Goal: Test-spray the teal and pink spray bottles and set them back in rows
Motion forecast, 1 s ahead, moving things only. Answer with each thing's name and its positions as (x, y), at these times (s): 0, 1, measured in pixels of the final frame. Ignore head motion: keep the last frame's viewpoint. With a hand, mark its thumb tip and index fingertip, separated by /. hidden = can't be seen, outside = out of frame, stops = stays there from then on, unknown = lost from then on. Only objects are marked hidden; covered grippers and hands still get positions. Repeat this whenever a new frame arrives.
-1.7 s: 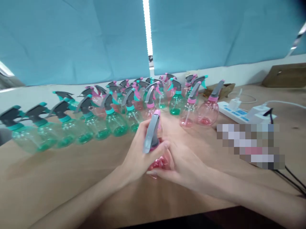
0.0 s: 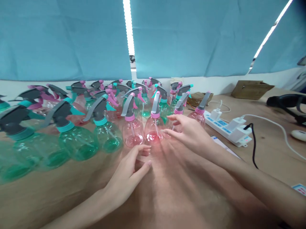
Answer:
pink spray bottle: (178, 113) (180, 127)
left hand: (150, 159)/(150, 151) (169, 150)/(171, 147)
right hand: (165, 129)/(166, 118) (176, 125)/(183, 122)

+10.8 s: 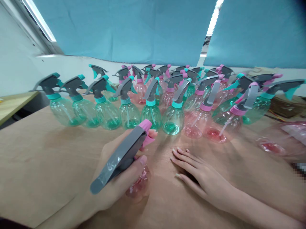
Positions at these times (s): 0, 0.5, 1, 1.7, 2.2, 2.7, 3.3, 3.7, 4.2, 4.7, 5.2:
pink spray bottle: hidden hidden (137, 169) (137, 168) (136, 167) (136, 168) (136, 168) (140, 177) (157, 192) (202, 188) (278, 187)
right hand: (180, 175)/(171, 159) (180, 175)/(171, 159) (180, 176)/(171, 159) (182, 176)/(171, 160) (181, 176)/(171, 160) (181, 176)/(172, 160) (181, 176)/(172, 160) (180, 176)/(172, 159) (183, 182)/(174, 160) outside/(191, 176) outside/(263, 174)

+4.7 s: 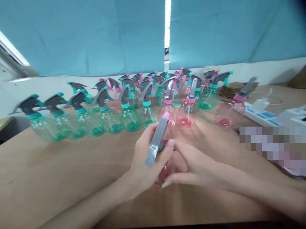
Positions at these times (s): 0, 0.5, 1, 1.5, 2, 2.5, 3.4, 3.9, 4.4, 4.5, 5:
pink spray bottle: (162, 158) (210, 144) (215, 113) (210, 109) (209, 106) stops
pink spray bottle: (233, 109) (233, 109) (233, 109) (233, 109) (233, 109) (233, 109) (229, 104) (239, 120) (171, 159) (162, 161) (120, 167)
left hand: (171, 140)/(170, 128) (225, 149)/(201, 115) (192, 136)/(189, 132) (186, 136)/(186, 135) (187, 136)/(186, 134) (192, 136)/(189, 135) (194, 135)/(191, 133) (199, 130)/(196, 129) (178, 150)/(171, 121) (170, 156)/(165, 125) (117, 154)/(126, 135)
right hand: (164, 188)/(158, 153) (210, 166)/(199, 138) (213, 122)/(215, 108) (208, 114)/(215, 108) (207, 111)/(209, 100) (212, 112)/(213, 99) (231, 92)/(230, 95) (248, 106)/(245, 104) (168, 156)/(170, 149) (157, 159)/(160, 151) (107, 193)/(107, 167)

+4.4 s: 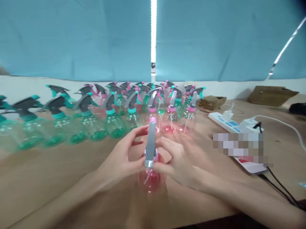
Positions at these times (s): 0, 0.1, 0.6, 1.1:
pink spray bottle: (152, 165) (142, 168) (89, 180) (77, 176)
left hand: (155, 156)/(151, 128) (147, 161)/(145, 132) (93, 162)/(106, 142) (83, 160)/(102, 137)
right hand: (145, 162)/(148, 155) (135, 166)/(139, 157) (78, 207)/(82, 178) (132, 168)/(132, 154)

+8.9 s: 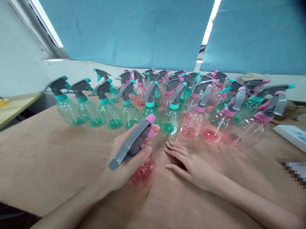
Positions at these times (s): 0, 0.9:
left hand: (152, 145)/(155, 123) (150, 151)/(161, 130)

